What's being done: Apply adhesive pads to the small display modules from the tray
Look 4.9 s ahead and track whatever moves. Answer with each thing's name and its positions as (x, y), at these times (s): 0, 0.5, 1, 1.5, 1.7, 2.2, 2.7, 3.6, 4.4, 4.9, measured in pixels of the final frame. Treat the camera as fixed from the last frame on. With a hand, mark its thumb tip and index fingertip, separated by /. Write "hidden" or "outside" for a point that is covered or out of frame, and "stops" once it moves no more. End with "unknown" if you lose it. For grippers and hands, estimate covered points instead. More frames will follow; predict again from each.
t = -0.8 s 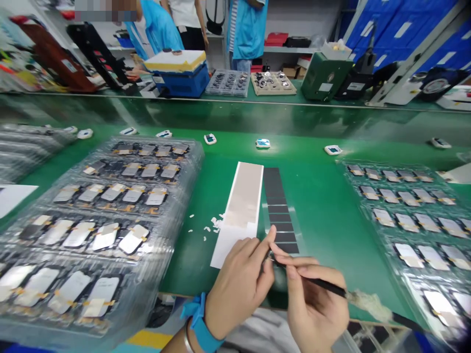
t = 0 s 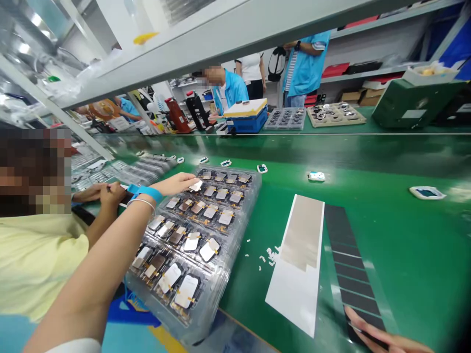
small display module: (210, 191) (210, 191) (210, 187) (221, 207) outside outside outside outside (341, 325) (331, 307)
left hand: (202, 184)/(199, 184) (213, 190)/(215, 185) (215, 191)/(216, 187) (222, 208)/(220, 206) (289, 348)/outside outside outside outside (346, 321)/(338, 336) (330, 311)/(349, 288)

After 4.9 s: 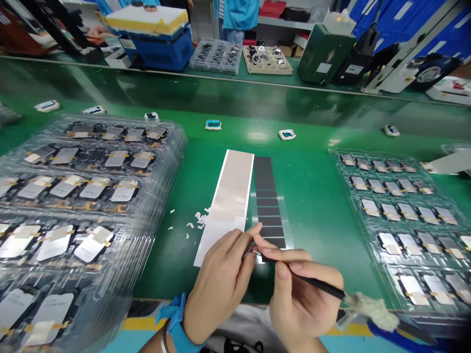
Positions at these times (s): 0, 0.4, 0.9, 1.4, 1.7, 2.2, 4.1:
black tweezers with wrapped handle: (333, 290) (328, 289) (327, 286) (328, 285) (327, 286) (322, 290) (307, 281)
small display module: (249, 247) (250, 247) (250, 247) (251, 246) (251, 245) (250, 247) (87, 264)
left hand: (250, 249)/(265, 225) (253, 254)/(264, 220) (253, 255)/(264, 220) (250, 253)/(264, 220) (250, 250)/(264, 219) (250, 252)/(262, 218) (75, 261)/(73, 267)
right hand: (284, 262)/(295, 270) (279, 261)/(290, 268) (278, 260)/(288, 267) (277, 260)/(289, 266) (277, 261)/(290, 268) (271, 262)/(281, 268) (281, 257)/(294, 270)

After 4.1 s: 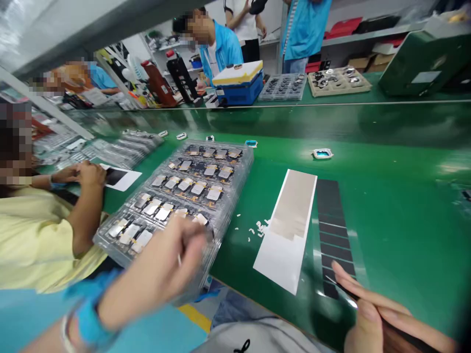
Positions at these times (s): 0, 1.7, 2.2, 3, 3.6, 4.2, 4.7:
black tweezers with wrapped handle: (397, 338) (448, 314) (415, 306) (443, 311) (451, 336) (449, 345) (422, 334)
small display module: (202, 235) (202, 168) stops
small display module: (210, 171) outside (348, 333) (344, 328) (319, 283) (305, 268) (303, 270)
left hand: (204, 230)/(199, 234) outside (349, 335)/(346, 335) (337, 325)/(337, 333) (310, 282)/(306, 294) (307, 267)/(327, 256) (311, 270)/(325, 239)
right hand: (357, 295)/(375, 318) (375, 287)/(382, 289) (361, 293)/(365, 294) (391, 293)/(401, 303) (390, 308)/(403, 317) (358, 290)/(378, 305) (345, 284)/(361, 294)

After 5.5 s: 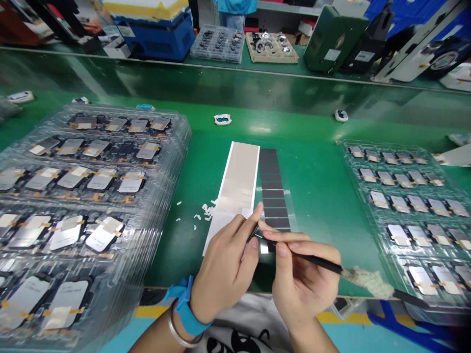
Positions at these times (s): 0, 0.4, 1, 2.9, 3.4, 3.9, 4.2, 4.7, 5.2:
black tweezers with wrapped handle: (333, 268) (332, 270) (329, 272) hidden (349, 273) (352, 233) (329, 240) stops
small display module: (251, 237) (251, 234) (251, 236) (118, 150) (120, 151) stops
small display module: (147, 151) (147, 151) (147, 151) (147, 151) (137, 148) (278, 344) (281, 280) (282, 276) (281, 274)
left hand: (254, 236)/(266, 204) (252, 236)/(265, 204) (253, 238)/(264, 204) (127, 143)/(130, 135) (142, 149)/(142, 145) (235, 343)/(262, 342) (289, 281)/(281, 278) (286, 277)/(278, 278) (284, 274)/(277, 277)

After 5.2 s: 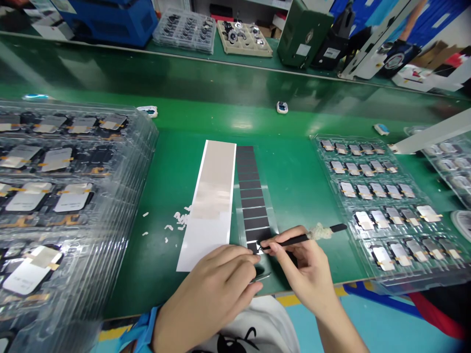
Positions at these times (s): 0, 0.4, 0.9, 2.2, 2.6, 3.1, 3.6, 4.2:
black tweezers with wrapped handle: (302, 238) (310, 245) (335, 289) (303, 274) (302, 278) (308, 277) (302, 278) (298, 274)
small display module: (261, 277) (250, 267) (234, 261) (232, 246) (230, 249) (232, 252) (232, 250) (49, 214)
left hand: (262, 278)/(257, 281) (242, 268)/(240, 281) (235, 258)/(245, 253) (232, 250)/(246, 214) (233, 253)/(248, 214) (235, 249)/(247, 216) (233, 247)/(248, 213) (22, 238)/(26, 247)
right hand: (273, 245)/(275, 245) (293, 244)/(297, 246) (281, 274)/(294, 284) (257, 257)/(268, 262) (253, 260)/(263, 267) (263, 258)/(276, 263) (254, 261)/(262, 269) (257, 261)/(275, 272)

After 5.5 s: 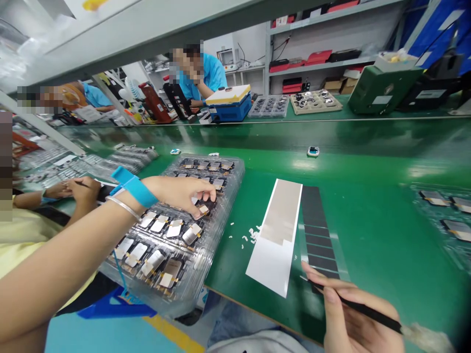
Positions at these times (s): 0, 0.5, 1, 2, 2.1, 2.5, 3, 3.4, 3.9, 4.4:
black tweezers with wrapped handle: (374, 315) (370, 309) (402, 286) (378, 284) (378, 284) (372, 289) (398, 314) (382, 311) (375, 304) (374, 303)
small display module: (203, 209) (206, 213) (312, 352) (323, 316) (324, 315) (300, 276) (293, 273) (293, 268) stops
left hand: (201, 215)/(211, 207) (218, 204)/(207, 214) (315, 348)/outside (321, 313)/(333, 317) (322, 312)/(334, 316) (289, 274)/(291, 283) (298, 275)/(312, 259) (292, 270)/(310, 244) (296, 273)/(308, 241) (294, 271)/(306, 241)
right hand: (323, 285)/(339, 297) (322, 281)/(338, 294) (352, 277)/(357, 278) (341, 282)/(342, 281) (340, 279)/(344, 282) (353, 283)/(356, 288) (339, 286)/(350, 290) (328, 283)/(338, 286) (325, 278)/(335, 283) (326, 278)/(335, 283)

